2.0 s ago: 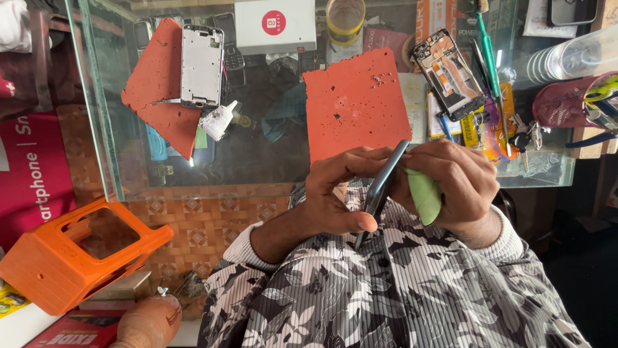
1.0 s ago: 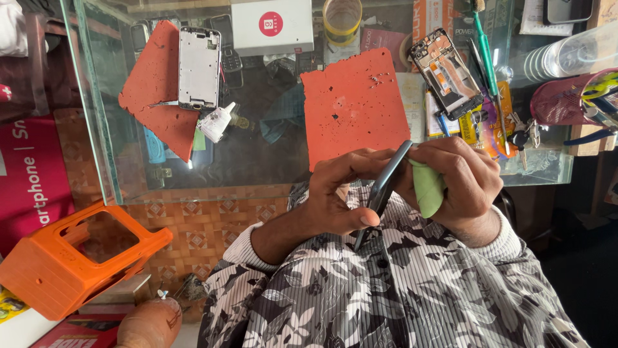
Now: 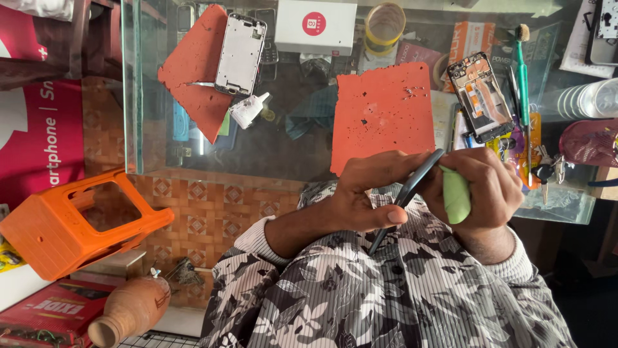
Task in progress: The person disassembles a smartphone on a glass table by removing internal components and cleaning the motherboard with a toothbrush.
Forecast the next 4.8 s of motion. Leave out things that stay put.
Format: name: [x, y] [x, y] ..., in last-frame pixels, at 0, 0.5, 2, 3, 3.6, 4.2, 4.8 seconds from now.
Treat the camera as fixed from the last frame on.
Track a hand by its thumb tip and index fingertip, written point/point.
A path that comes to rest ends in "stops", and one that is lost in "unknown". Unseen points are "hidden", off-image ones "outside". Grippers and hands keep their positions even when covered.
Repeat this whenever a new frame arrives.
left hand: [405, 219]/[425, 153] [402, 203]/[427, 155] [401, 202]/[426, 156] [396, 191]/[420, 157] [399, 190]/[424, 158] [397, 189]/[422, 161] [397, 184]/[420, 173]
right hand: [428, 157]/[450, 157] [435, 157]/[451, 157] [438, 166]/[454, 161] [423, 165]/[436, 159] [421, 161]/[437, 160] [423, 161]/[437, 158] [423, 158]/[437, 155]

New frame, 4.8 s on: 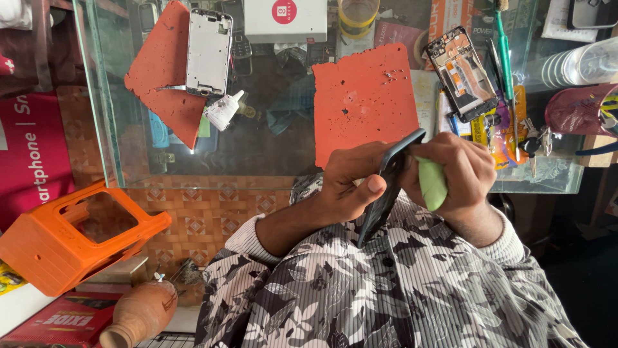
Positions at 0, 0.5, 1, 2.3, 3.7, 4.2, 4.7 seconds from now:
dark phone back cover: [388, 187] [389, 188] [385, 188] [371, 180] [404, 159] [369, 166] [362, 166]
light green cloth: [432, 184] [434, 181] [435, 177] [477, 187] [440, 177] [494, 164] [428, 133]
left hand: [381, 182]/[405, 166] [384, 182]/[410, 163] [382, 177]/[404, 155] [334, 159]/[395, 131] [401, 203]/[401, 133] [328, 133]/[390, 112] [312, 126]/[387, 122]
right hand: [408, 150]/[421, 147] [412, 147]/[426, 146] [407, 148]/[422, 144] [445, 158]/[452, 153] [409, 148]/[424, 145] [456, 133]/[458, 133] [416, 128]/[417, 115]

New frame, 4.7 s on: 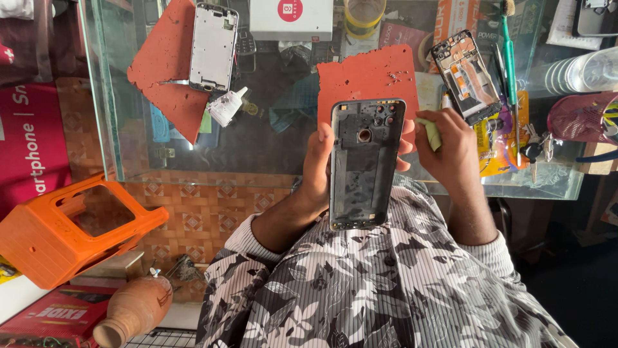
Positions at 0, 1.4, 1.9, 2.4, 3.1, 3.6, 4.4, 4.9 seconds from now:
dark phone back cover: [365, 164] [278, 103] [269, 94] stops
light green cloth: [431, 133] [447, 134] [439, 144] stops
opened phone with exposed motherboard: [465, 76] [465, 76] [465, 76] [470, 65] [428, 97] [353, 101] [352, 109] [353, 108]
left hand: [316, 122]/[392, 121] [268, 77]/[248, 58] [328, 87]/[317, 70] [394, 118]/[385, 78] [379, 98]/[368, 61] [322, 110]/[319, 96] [330, 109]/[322, 90] [331, 110]/[323, 90]
right hand: [419, 128]/[421, 114] [435, 128]/[441, 115] [464, 108]/[489, 87] [460, 93]/[504, 55] [415, 124]/[457, 82] [339, 126]/[368, 85] [399, 36]/[402, 35] [452, 27]/[456, 32]

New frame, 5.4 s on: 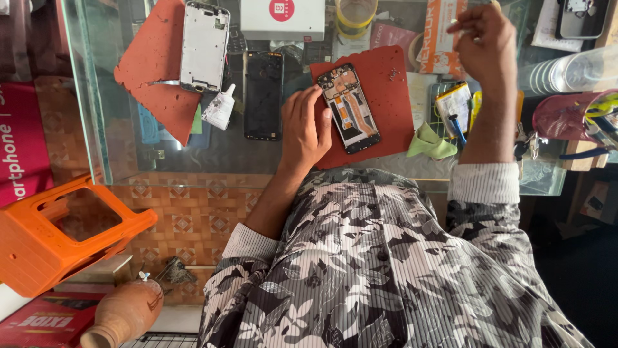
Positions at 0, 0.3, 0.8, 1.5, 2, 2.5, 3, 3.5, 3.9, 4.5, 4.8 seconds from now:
opened phone with exposed motherboard: [349, 108] [348, 108] [348, 110] [347, 112] [344, 114] [343, 113] [344, 116] [345, 113] [346, 115] [347, 115] [345, 128]
green toothbrush: [508, 51] [508, 51] [494, 48] [460, 55] [358, 90] [358, 95] [350, 83] [362, 108] [372, 102] [377, 107] [378, 98]
left hand: [328, 109]/[320, 90] [332, 109]/[317, 86] [349, 102]/[318, 79] [338, 94]/[324, 73] [337, 88]/[327, 74] [336, 88]/[327, 74] [338, 89]/[330, 76] [337, 87]/[326, 73] [334, 86]/[327, 73] [340, 96]/[332, 78] [345, 103]/[343, 95]
right hand: [479, 33]/[470, 17] [504, 44]/[495, 29] [495, 74]/[502, 60] [458, 82]/[456, 74] [372, 117]/[364, 89] [376, 125]/[366, 97] [366, 116]/[356, 86] [379, 141]/[366, 113] [386, 139]/[377, 105] [387, 134]/[380, 102] [390, 132]/[383, 99]

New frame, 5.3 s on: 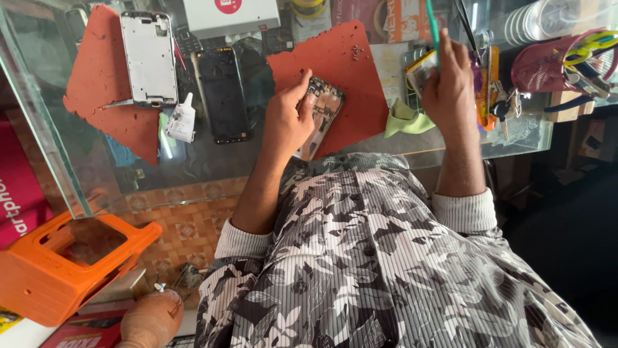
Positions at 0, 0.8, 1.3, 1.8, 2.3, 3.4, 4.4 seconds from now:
opened phone with exposed motherboard: [317, 118] [309, 111] stops
green toothbrush: [434, 27] [391, 50] [354, 101] [353, 121] [335, 107] [338, 89] [340, 91]
left hand: [312, 94]/[310, 69] [334, 117]/[323, 95] [330, 117]/[323, 96] [335, 117]/[318, 92] [336, 119]/[304, 87] [331, 116]/[317, 89] [332, 114]/[319, 85]
right hand: [442, 73]/[449, 30] [415, 78]/[411, 58] [375, 125]/[363, 104] [375, 136]/[364, 123] [360, 129]/[348, 110] [359, 114]/[348, 91] [360, 113]/[351, 93]

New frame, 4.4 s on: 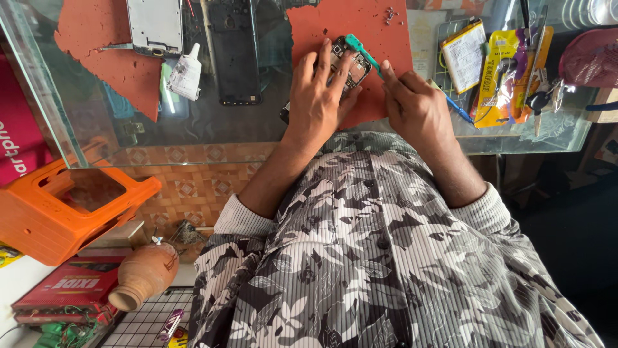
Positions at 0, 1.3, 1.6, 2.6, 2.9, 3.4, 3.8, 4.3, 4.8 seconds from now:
light green cloth: [436, 98] [436, 98] [436, 98] [436, 98] [436, 98] [436, 98] [443, 113] [441, 85] [436, 85]
opened phone with exposed motherboard: [328, 79] [328, 82] [327, 81] [327, 81] [327, 82] [336, 80] [341, 80] stops
green toothbrush: [371, 61] [370, 60] [376, 70] [357, 51] [357, 48] [457, 12] [461, 17] stops
left hand: [357, 87]/[348, 52] [356, 85]/[345, 52] [355, 87]/[343, 53] [353, 91]/[344, 51] [354, 93]/[346, 52] [360, 95]/[361, 60] [374, 95]/[367, 55] [213, 180]/[207, 176] [188, 261]/[183, 264]
right hand: [389, 89]/[384, 64] [390, 92]/[382, 65] [399, 101]/[392, 76] [376, 85]/[372, 58] [372, 81]/[368, 51] [461, 41]/outside [435, 97]/[442, 89] [436, 87]/[448, 84] [430, 95]/[442, 92]

